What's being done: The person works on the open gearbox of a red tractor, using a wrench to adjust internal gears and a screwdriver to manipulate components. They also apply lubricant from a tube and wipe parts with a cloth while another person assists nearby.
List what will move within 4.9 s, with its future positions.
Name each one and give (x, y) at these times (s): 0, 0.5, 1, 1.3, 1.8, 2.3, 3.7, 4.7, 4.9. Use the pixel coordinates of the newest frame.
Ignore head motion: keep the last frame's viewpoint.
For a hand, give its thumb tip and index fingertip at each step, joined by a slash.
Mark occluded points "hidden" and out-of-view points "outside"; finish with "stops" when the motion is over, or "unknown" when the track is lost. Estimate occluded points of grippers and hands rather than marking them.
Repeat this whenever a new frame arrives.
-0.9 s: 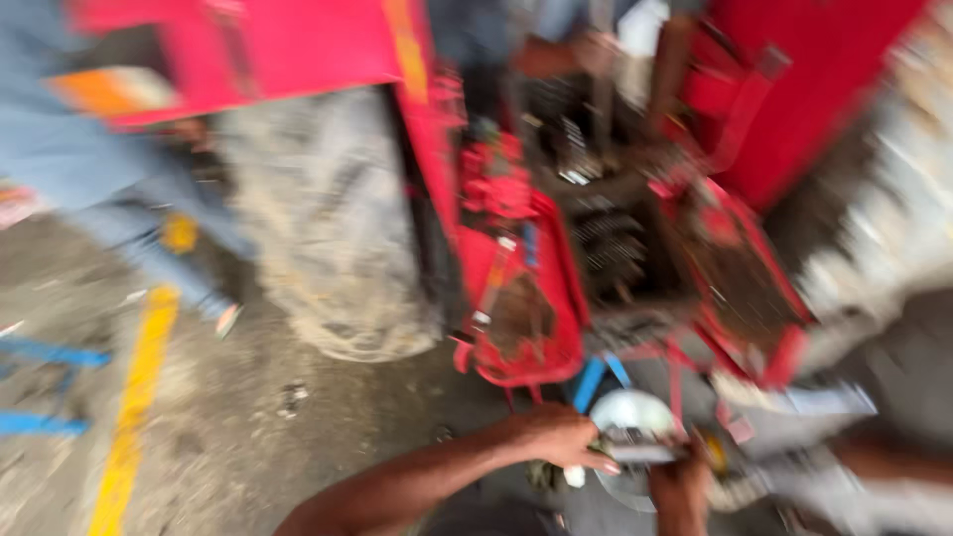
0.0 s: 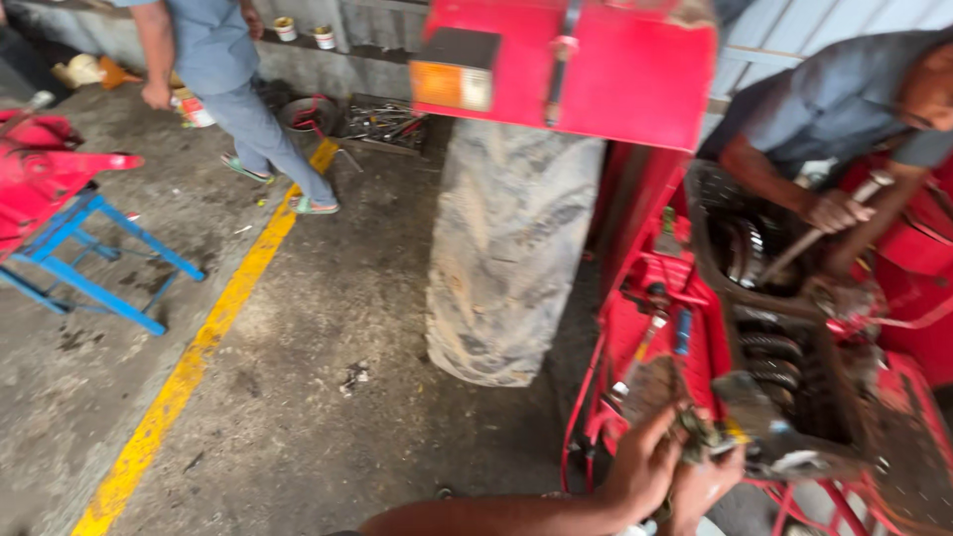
hammer with yellow collar: (736, 423) (554, 356) (625, 352) (682, 432) outside (710, 504) (668, 362) stops
olive green cloth: (695, 435) (527, 406) (518, 431) (551, 457) (623, 521) (633, 489) (724, 395) (872, 418) (844, 400)
small white tube: hidden hidden hidden hidden hidden hidden (728, 368) (837, 367) (864, 367)
left hand: (679, 433)/(684, 404) (520, 358)/(537, 354) (532, 423)/(534, 402) (578, 469)/(592, 450) (647, 534)/(654, 516) (669, 470)/(645, 472) (727, 339)/(733, 352) (858, 394)/(872, 415) (875, 399)/(876, 404)
right hand: (700, 420)/(704, 417) (529, 352)/(534, 348) (604, 339)/(603, 346) (664, 414)/(661, 418) (726, 519)/(708, 524) (688, 515)/(693, 519) (712, 389)/(701, 389) (856, 418)/(908, 404) (813, 426)/(875, 411)

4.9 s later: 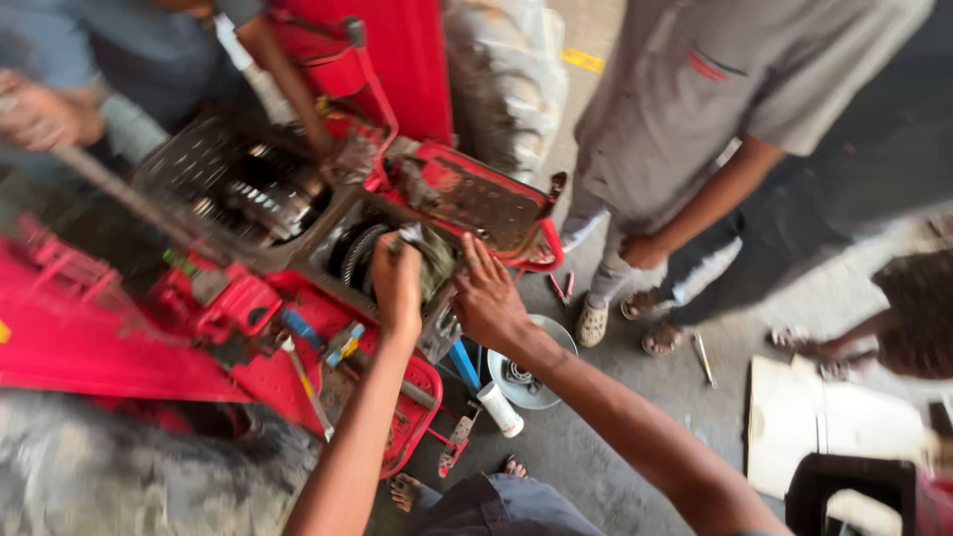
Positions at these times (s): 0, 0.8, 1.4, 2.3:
olive green cloth: (433, 264) (403, 280) (441, 287) (495, 333)
small white tube: (408, 235) (584, 390) (422, 264) (464, 317)
left hand: (437, 248)/(444, 242) (533, 339)/(548, 334) (448, 277)/(451, 254) (456, 321)/(446, 295)
right hand: (448, 295)/(452, 244) (419, 310)/(410, 287) (416, 338)/(412, 286) (512, 349)/(462, 340)

